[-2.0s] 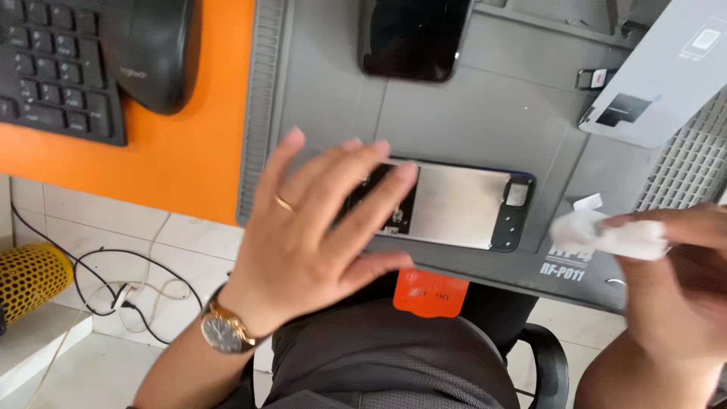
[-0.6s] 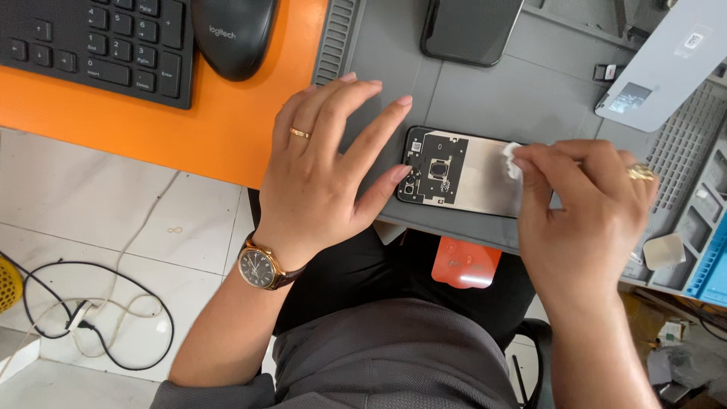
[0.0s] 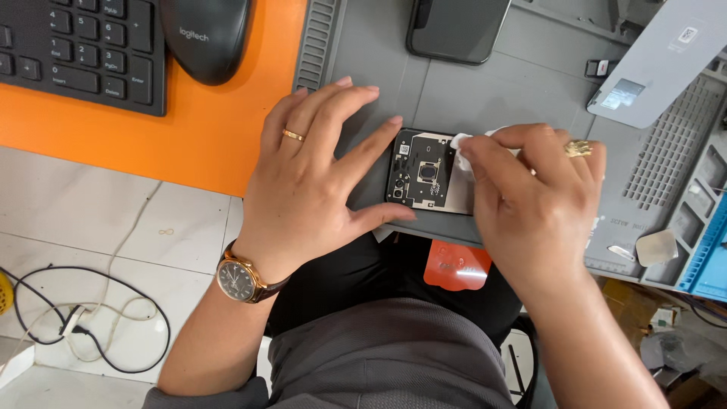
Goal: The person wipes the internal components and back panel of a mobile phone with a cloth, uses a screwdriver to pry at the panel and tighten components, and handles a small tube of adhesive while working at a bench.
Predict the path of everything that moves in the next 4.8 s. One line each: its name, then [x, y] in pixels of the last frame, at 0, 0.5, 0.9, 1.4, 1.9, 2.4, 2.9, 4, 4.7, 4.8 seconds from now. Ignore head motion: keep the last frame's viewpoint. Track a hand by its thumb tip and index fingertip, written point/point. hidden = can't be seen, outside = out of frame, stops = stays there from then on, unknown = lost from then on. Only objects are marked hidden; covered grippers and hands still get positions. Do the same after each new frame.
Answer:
white cleaning cloth: [462, 150] [484, 191] [614, 218] [597, 234] [600, 236] [600, 236] [596, 235] [597, 221] [579, 235] [563, 221]
left hand: [424, 212]/[396, 124] [418, 208]/[395, 129] [472, 261]/[468, 180] [500, 270]/[486, 171] [505, 265]/[501, 171] [503, 262]/[506, 174] [523, 266]/[519, 168] [499, 253]/[505, 165] [495, 254]/[508, 171] [503, 258]/[505, 169]
right hand: [511, 149]/[468, 149] [494, 180]/[484, 190] [642, 210]/[643, 209] [622, 232]/[625, 229] [627, 238]/[623, 234] [627, 237]/[620, 235] [621, 235]/[617, 233] [632, 222]/[626, 216] [612, 233]/[607, 230] [601, 226]/[606, 221]

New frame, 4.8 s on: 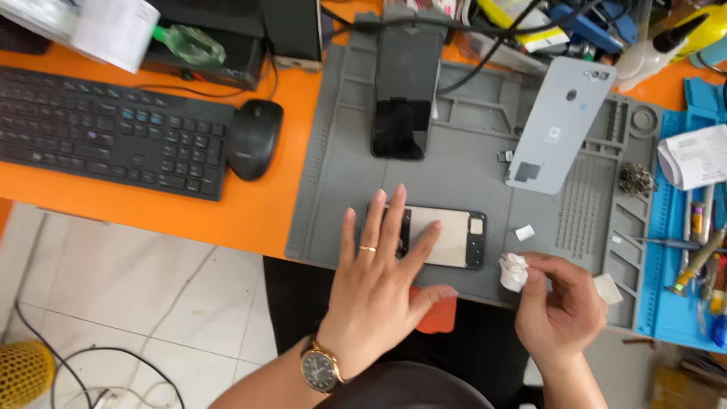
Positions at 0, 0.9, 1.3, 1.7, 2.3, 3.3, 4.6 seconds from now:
white cleaning cloth: [513, 272] [535, 284] [535, 267] [449, 247] [491, 227] [481, 224] [523, 229]
left hand: [459, 295]/[444, 227] [471, 302]/[453, 234] [461, 299]/[446, 227] [434, 289]/[438, 228] [434, 286]/[431, 221] [438, 285]/[433, 223] [441, 282]/[439, 228]
right hand: [541, 273]/[546, 270] [547, 283]/[552, 282] [533, 266]/[543, 266] [457, 249]/[453, 244] [520, 231]/[494, 228] [490, 237]/[477, 225] [534, 224]/[523, 222]

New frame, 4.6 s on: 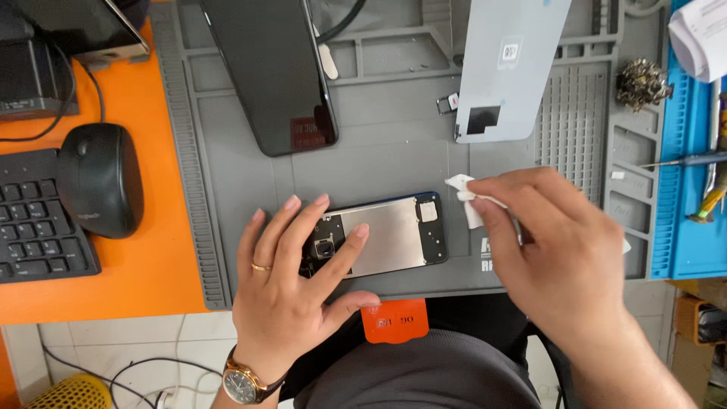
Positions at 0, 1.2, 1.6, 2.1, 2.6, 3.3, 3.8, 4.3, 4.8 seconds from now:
white cleaning cloth: [471, 202] [437, 238] [424, 253] [396, 265] [501, 255] [373, 223] [311, 247] [297, 243] [383, 239]
left hand: [381, 302]/[363, 229] [375, 297]/[363, 231] [375, 293]/[364, 231] [370, 297]/[360, 233] [302, 291]/[285, 243] [333, 290]/[260, 218] [333, 288]/[247, 213] [331, 288]/[247, 212] [331, 295]/[271, 221]
right hand: [485, 192]/[471, 192] [446, 238]/[454, 242] [433, 256]/[445, 256] [408, 266]/[416, 269] [473, 249]/[478, 254] [357, 207]/[365, 207] [300, 231]/[311, 239] [279, 219]/[294, 226] [382, 237]/[388, 240]

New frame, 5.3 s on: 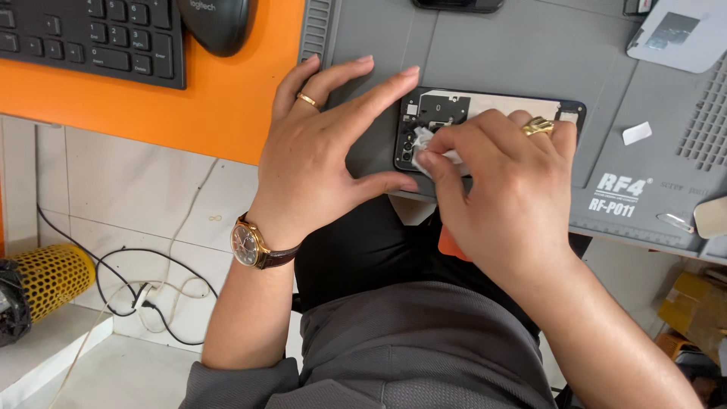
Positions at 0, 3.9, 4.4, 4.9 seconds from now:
opened phone with exposed internals: [488, 131] [522, 157] [502, 145] [499, 160]
white cleaning cloth: [427, 148] outside stops
left hand: [428, 185]/[411, 76] [509, 165]/[487, 102] [483, 175]/[487, 113] [466, 200]/[474, 121]

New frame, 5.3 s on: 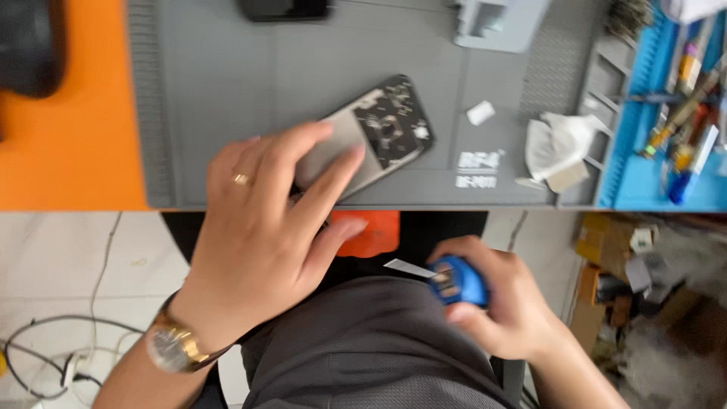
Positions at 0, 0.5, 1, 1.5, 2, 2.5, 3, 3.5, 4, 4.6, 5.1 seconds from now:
opened phone with exposed internals: [363, 139] [341, 149] [327, 153] [349, 182] [350, 185] [354, 184] [331, 169] [320, 119] [309, 128] [310, 122] [310, 122]
blue electric screwdriver: [457, 282] [433, 297] [489, 210] [503, 213] [507, 192] [501, 191] [507, 195] [512, 211] [529, 214] [530, 216] [566, 215]
left hand: [355, 222]/[347, 166] [336, 301]/[303, 316] [299, 224]/[294, 165] [356, 257]/[337, 224] [375, 268]/[345, 226] [375, 267]/[344, 225] [327, 247]/[305, 197] [316, 165]/[327, 114] [396, 150]/[391, 148] [405, 110]/[386, 132] [461, 262]/[458, 221]
right hand: [450, 310]/[438, 256] [411, 325]/[420, 264] [461, 216]/[508, 199] [473, 216]/[516, 204] [475, 196]/[513, 179] [471, 197]/[506, 178] [481, 202]/[506, 175] [491, 228]/[498, 187] [526, 235]/[508, 191] [531, 241]/[505, 196] [580, 234]/[518, 193]

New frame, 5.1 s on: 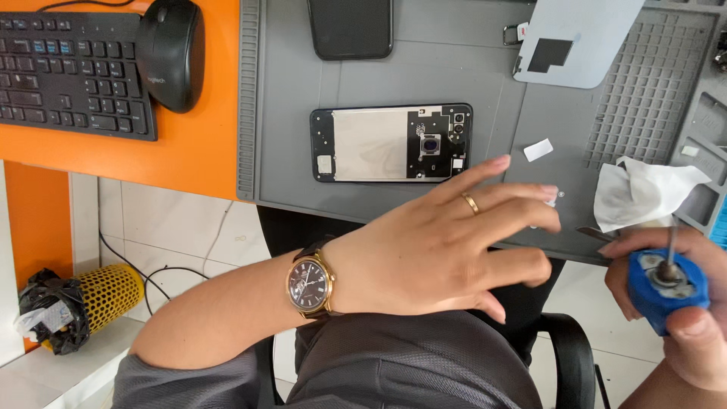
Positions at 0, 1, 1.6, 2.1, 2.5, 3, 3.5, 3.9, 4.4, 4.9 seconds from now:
blue electric screwdriver: [667, 286] [671, 309] [527, 313] [559, 276] [558, 277] [555, 280] [563, 288] [536, 244] [599, 243] [570, 256]
gray phone back panel: [575, 36] [491, 232] [396, 302] [373, 272] [369, 272] [371, 272] [372, 273] [339, 288] [442, 317] [407, 278]
red-orange plastic card: [402, 256] [402, 256] [402, 256] [402, 256] [402, 256] [402, 256] [402, 256] [402, 256] [465, 235] [494, 230]
left hand: [515, 305]/[516, 261] [470, 295]/[461, 234] [393, 299]/[413, 281] [360, 253]/[368, 257] [355, 249]/[366, 255] [358, 247]/[365, 256] [354, 250]/[376, 241] [332, 288]/[341, 285] [441, 308]/[471, 263] [410, 262]/[418, 229]
right hand: [676, 312]/[610, 249] [564, 281]/[631, 273] [485, 345]/[516, 277] [522, 289]/[566, 247] [520, 287]/[561, 249] [518, 295]/[559, 250] [522, 323]/[559, 257] [492, 247]/[530, 217] [541, 212]/[577, 210] [510, 234]/[540, 226]

